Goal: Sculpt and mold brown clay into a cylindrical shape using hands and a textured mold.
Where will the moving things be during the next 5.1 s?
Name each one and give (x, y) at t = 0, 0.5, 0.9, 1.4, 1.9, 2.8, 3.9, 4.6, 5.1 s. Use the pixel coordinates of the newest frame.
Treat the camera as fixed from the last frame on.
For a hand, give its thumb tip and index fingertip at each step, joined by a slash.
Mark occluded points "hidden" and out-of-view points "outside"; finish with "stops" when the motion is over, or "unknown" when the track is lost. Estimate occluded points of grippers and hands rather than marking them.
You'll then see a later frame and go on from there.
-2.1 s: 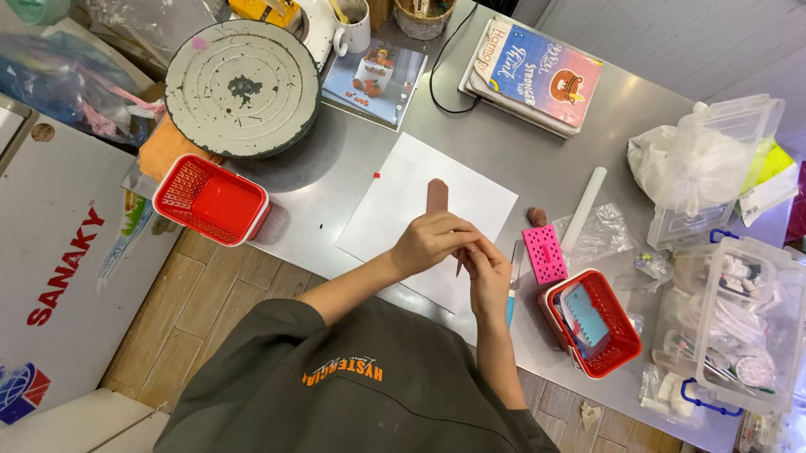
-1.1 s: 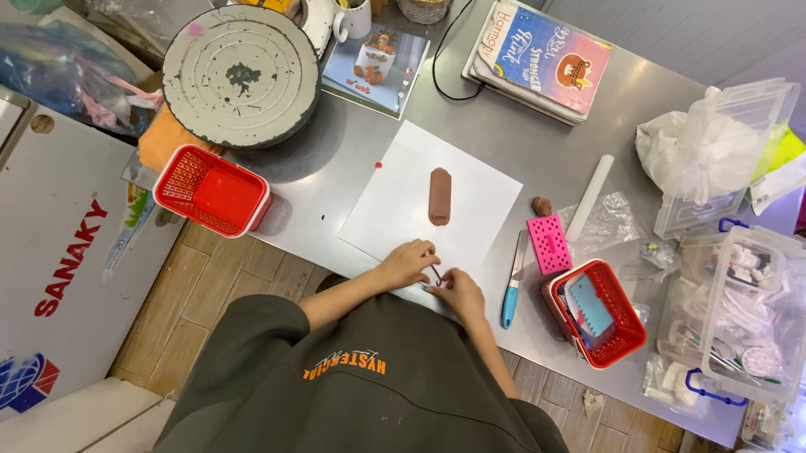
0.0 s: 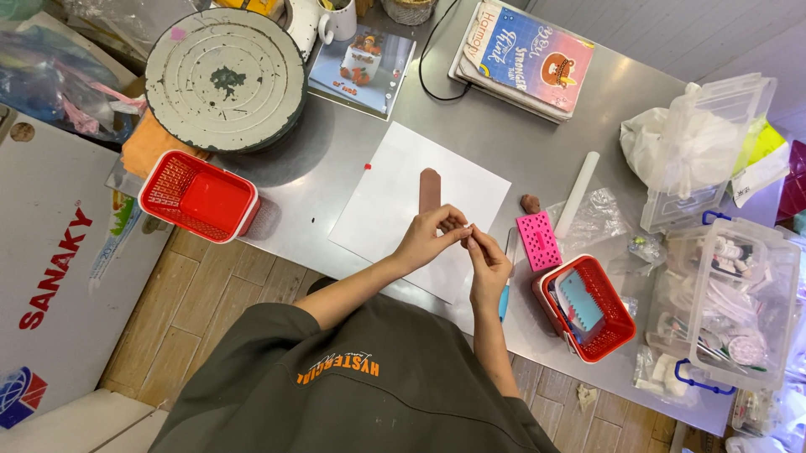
pink textured mold: (538, 240) (538, 240) (538, 240) (538, 240) (538, 240) (538, 240) (538, 240) (525, 241) (517, 238)
left hand: (469, 232)/(465, 229) (468, 228)/(472, 227) (469, 231)/(481, 222) (466, 222)/(473, 221) (467, 233)/(475, 229) (440, 211)/(440, 207) (435, 215)/(434, 207) (428, 223)/(436, 214) (425, 211)/(427, 207)
right hand: (470, 242)/(472, 227) (469, 241)/(469, 233) (474, 239)/(476, 236) (474, 245)/(468, 246) (479, 236)/(480, 226) (486, 250)/(515, 215) (503, 244)/(511, 218) (521, 246)/(534, 246) (521, 237)/(529, 241)

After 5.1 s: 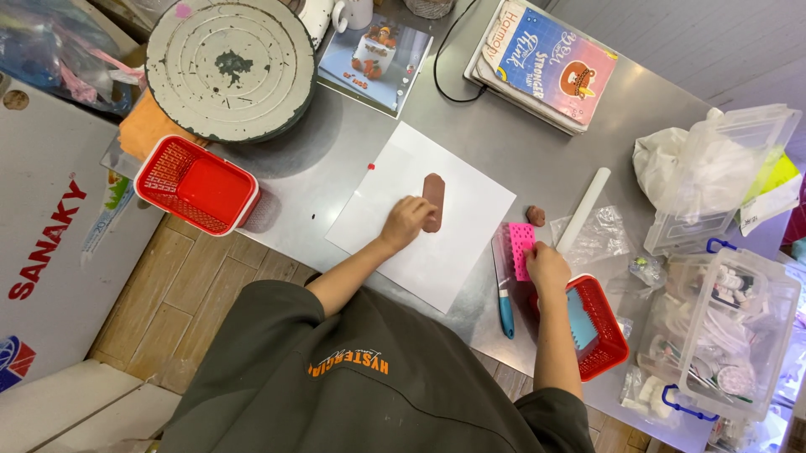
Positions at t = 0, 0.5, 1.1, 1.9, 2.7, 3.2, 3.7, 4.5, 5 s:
pink textured mold: (521, 249) (441, 213) (432, 204) (428, 203) (434, 193) (428, 203) (427, 203) (511, 186) (485, 261)
left hand: (431, 216)/(433, 211) (405, 204)/(414, 195) (400, 195)/(411, 186) (420, 202)/(430, 180) (424, 204)/(437, 171) (433, 212)/(434, 186) (421, 211)/(441, 184) (386, 253)/(386, 238) (414, 248)/(421, 220)
right hand: (525, 249)/(534, 253) (443, 213)/(450, 216) (431, 201)/(437, 208) (426, 205)/(431, 210) (442, 197)/(452, 203) (438, 209)/(450, 212) (438, 211)/(452, 207) (524, 183)/(511, 195) (493, 259)/(487, 268)

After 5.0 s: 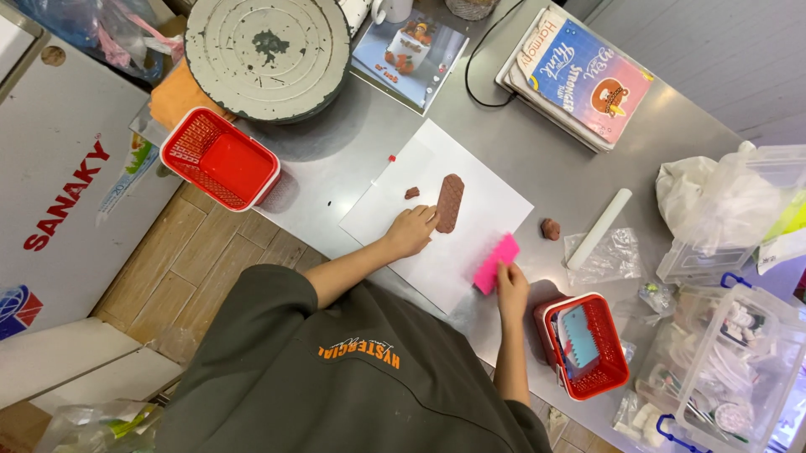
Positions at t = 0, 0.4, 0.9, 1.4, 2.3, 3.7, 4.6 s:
flat brown clay strip: (448, 204) (448, 204) (448, 204) (448, 204) (448, 204) (448, 204) (454, 220)
pink textured mold: (496, 263) (448, 208) (440, 199) (439, 198) (450, 195) (555, 243) (570, 274)
left hand: (427, 242)/(437, 216) (417, 252)/(428, 234) (416, 251)/(427, 232) (416, 250)/(428, 232) (436, 218)/(437, 212) (428, 196)/(435, 185) (460, 203)/(460, 194)
right hand: (504, 262)/(497, 270) (452, 208)/(459, 216) (449, 203)/(456, 211) (447, 203)/(454, 214) (451, 211)/(448, 222) (561, 236)/(546, 241) (466, 240)/(465, 230)

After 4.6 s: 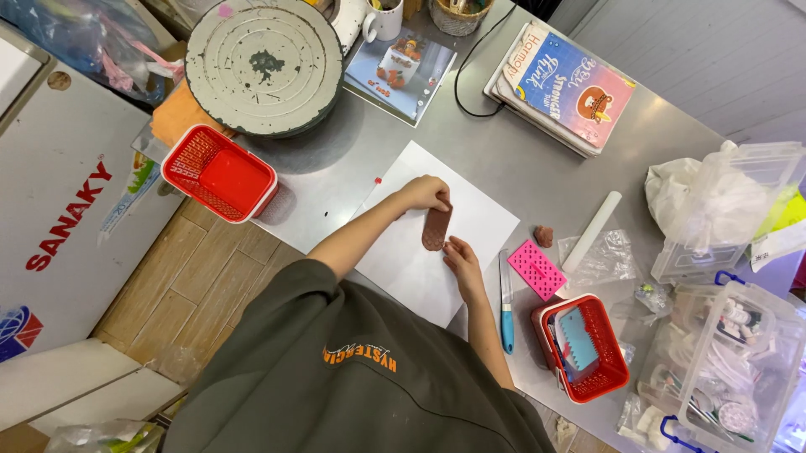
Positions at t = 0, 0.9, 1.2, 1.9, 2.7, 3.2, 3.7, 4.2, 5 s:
flat brown clay strip: (436, 226) (480, 250) (494, 251) (473, 267) (483, 252) (477, 257) (492, 253) (487, 253) (477, 258)
left hand: (444, 211)/(444, 203) (406, 219)/(403, 203) (406, 217)/(407, 210) (459, 287)/(467, 271) (463, 266)/(459, 257) (464, 280)/(470, 259) (469, 283)/(471, 265) (474, 269)/(476, 252) (470, 268)/(477, 247)
right hand: (450, 247)/(450, 238) (514, 241)/(512, 219) (497, 249)/(491, 227) (497, 251)/(453, 248) (501, 250)/(464, 246) (513, 253)/(455, 252) (513, 249)/(475, 238) (517, 254)/(462, 247) (501, 254)/(481, 237)

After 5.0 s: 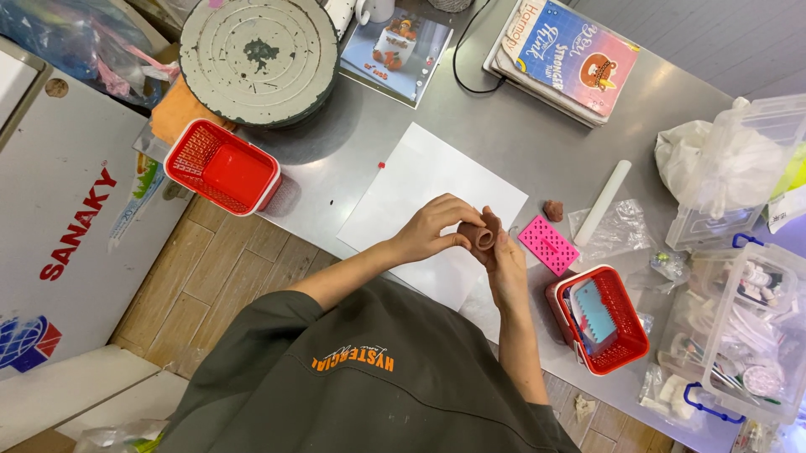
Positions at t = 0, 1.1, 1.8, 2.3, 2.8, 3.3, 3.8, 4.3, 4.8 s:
flat brown clay strip: (479, 235) (481, 214) (488, 241) (488, 243) (471, 240) (452, 226) (451, 224) (428, 215) (424, 212)
left hand: (473, 246)/(479, 225) (473, 203)/(489, 190) (477, 255)/(496, 230) (480, 261)/(494, 220) (474, 236)/(482, 228) (455, 202)/(452, 200) (438, 195)/(435, 191) (425, 201)/(422, 183) (434, 257)/(439, 220)
right hand: (505, 231)/(484, 216) (465, 232)/(492, 210) (478, 257)/(509, 236) (486, 267)/(520, 235) (480, 254)/(499, 233) (460, 247)/(467, 218) (469, 239)/(471, 223) (472, 245)/(479, 232) (526, 261)/(553, 222)

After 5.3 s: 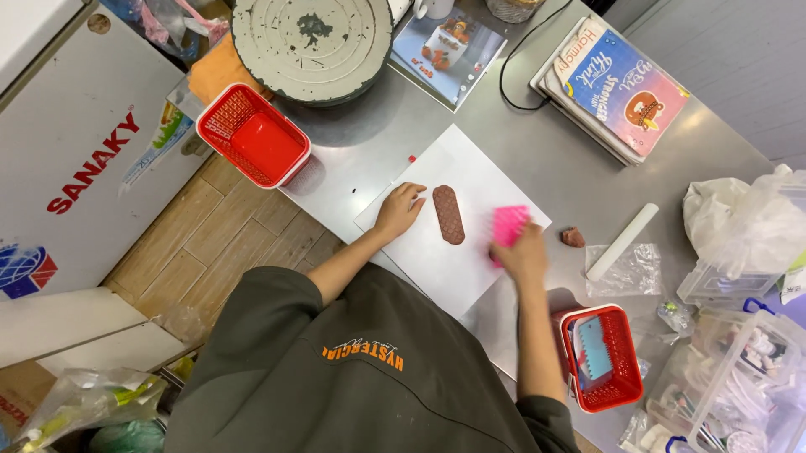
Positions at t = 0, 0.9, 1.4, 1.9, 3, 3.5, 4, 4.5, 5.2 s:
pink textured mold: (508, 230) (443, 208) (442, 206) (449, 210) (443, 212) (446, 212) stops
left hand: (423, 200)/(424, 189) (434, 196)/(432, 194) (431, 191)/(430, 189) (430, 190)/(430, 188) (401, 206)/(403, 201) (401, 207)/(404, 201) (402, 208)/(404, 202) (401, 208)/(404, 202) (412, 202)/(413, 195)
right hand: (492, 245)/(524, 226) (435, 231)/(465, 198) (434, 225)/(463, 195) (437, 226)/(472, 197) (444, 207)/(452, 213) (446, 208)/(454, 212) (447, 206)/(454, 210) (449, 208)/(456, 211) (474, 225)/(474, 228)

